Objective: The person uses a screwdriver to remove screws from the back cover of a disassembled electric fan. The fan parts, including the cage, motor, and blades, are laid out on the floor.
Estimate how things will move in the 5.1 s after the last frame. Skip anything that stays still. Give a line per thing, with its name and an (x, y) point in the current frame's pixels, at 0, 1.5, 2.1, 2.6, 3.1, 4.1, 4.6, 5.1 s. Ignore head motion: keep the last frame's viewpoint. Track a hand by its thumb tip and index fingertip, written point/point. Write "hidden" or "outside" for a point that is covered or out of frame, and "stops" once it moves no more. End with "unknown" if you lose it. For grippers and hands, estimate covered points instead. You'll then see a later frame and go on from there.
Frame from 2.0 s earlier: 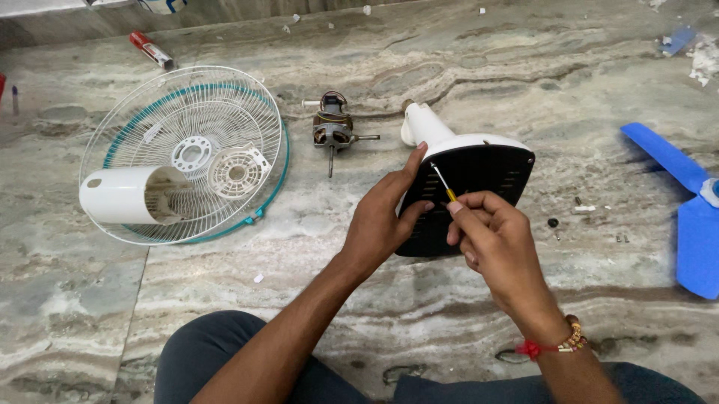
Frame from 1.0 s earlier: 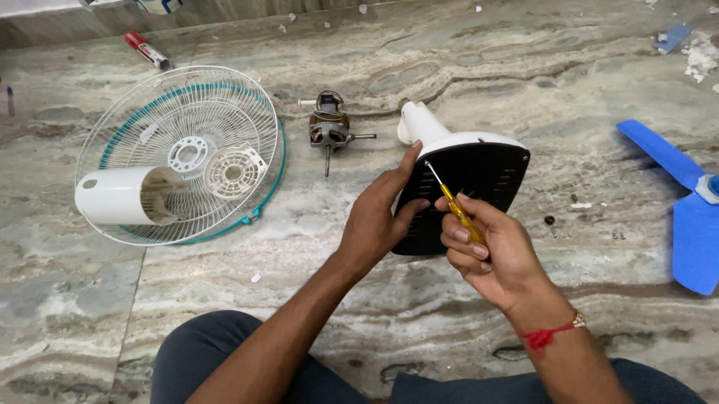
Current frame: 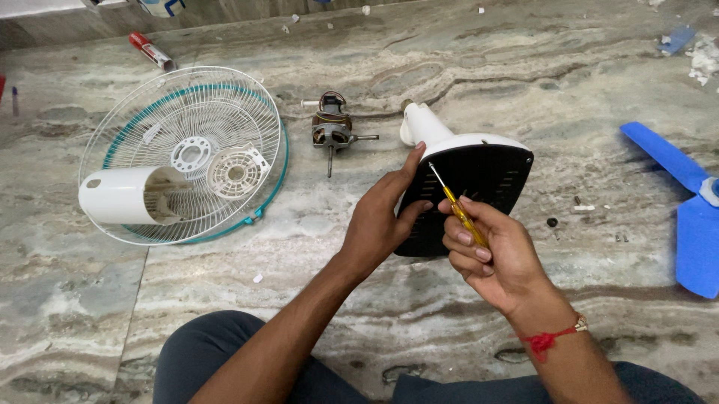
right hand: (468, 200)/(445, 210) (464, 201)/(459, 204) (470, 199)/(443, 212) (469, 199)/(443, 212) (466, 198)/(436, 212) (455, 204)/(458, 202) (468, 195)/(445, 214) (463, 195)/(438, 216)

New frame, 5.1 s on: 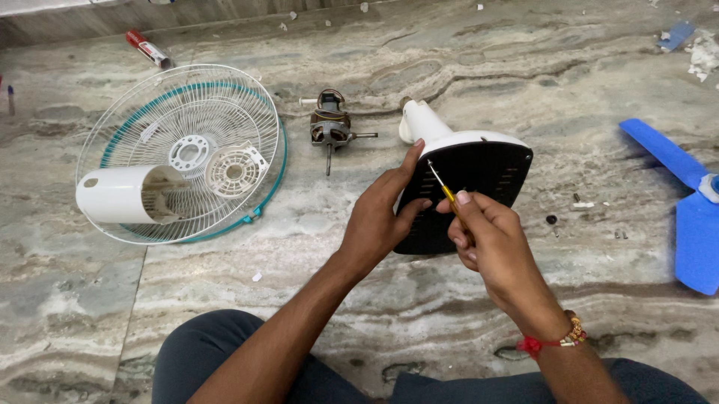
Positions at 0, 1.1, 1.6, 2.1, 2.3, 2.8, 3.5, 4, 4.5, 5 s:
right hand: (465, 193)/(440, 214) (467, 193)/(442, 212) (449, 201)/(458, 188) (455, 202)/(464, 199) (453, 203)/(459, 201) (460, 195)/(444, 208) (463, 196)/(440, 214) (454, 197)/(438, 210) (448, 204)/(459, 199) (444, 205)/(456, 202)

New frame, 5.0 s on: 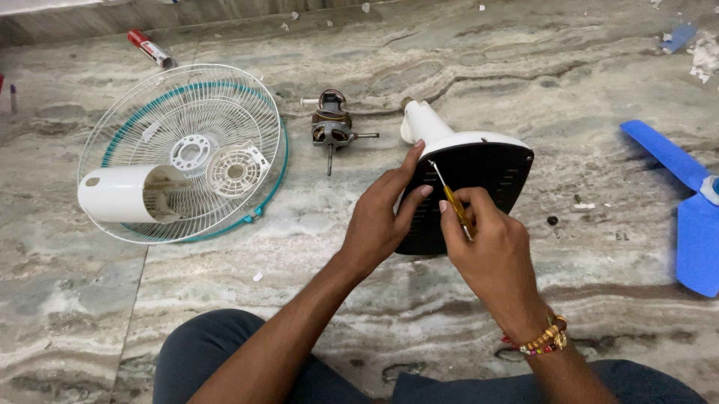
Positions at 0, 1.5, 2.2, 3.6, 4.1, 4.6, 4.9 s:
yellow-handled screwdriver: (453, 200) (444, 177) (444, 180) (596, 218) (585, 230) stops
left hand: (428, 193)/(420, 143) (419, 181)/(418, 153) (425, 195)/(425, 149) (411, 186)/(402, 141) stops
right hand: (444, 205)/(455, 203) (425, 176)/(431, 173) (439, 179)/(449, 167) (583, 226)/(586, 226) (569, 237)/(575, 235) (564, 238)/(572, 236) (561, 237)/(571, 236)

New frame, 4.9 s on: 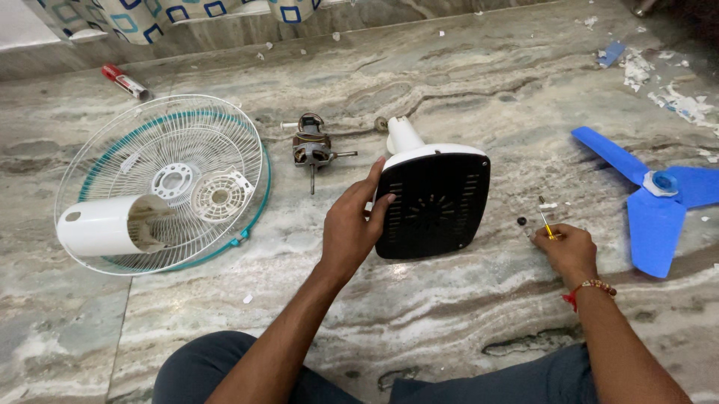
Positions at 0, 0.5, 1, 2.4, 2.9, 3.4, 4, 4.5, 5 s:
yellow-handled screwdriver: (548, 230) (551, 228) (550, 225) (552, 224) (503, 241) (493, 257) (493, 269) (482, 284) (457, 250)
right hand: (533, 237)/(541, 236) (536, 238)/(542, 236) (539, 230)/(543, 232) (540, 231)/(545, 234) (494, 248)/(498, 251) (483, 262)/(498, 275) (493, 280)/(499, 279) (479, 300)/(485, 298) (445, 260)/(452, 264)

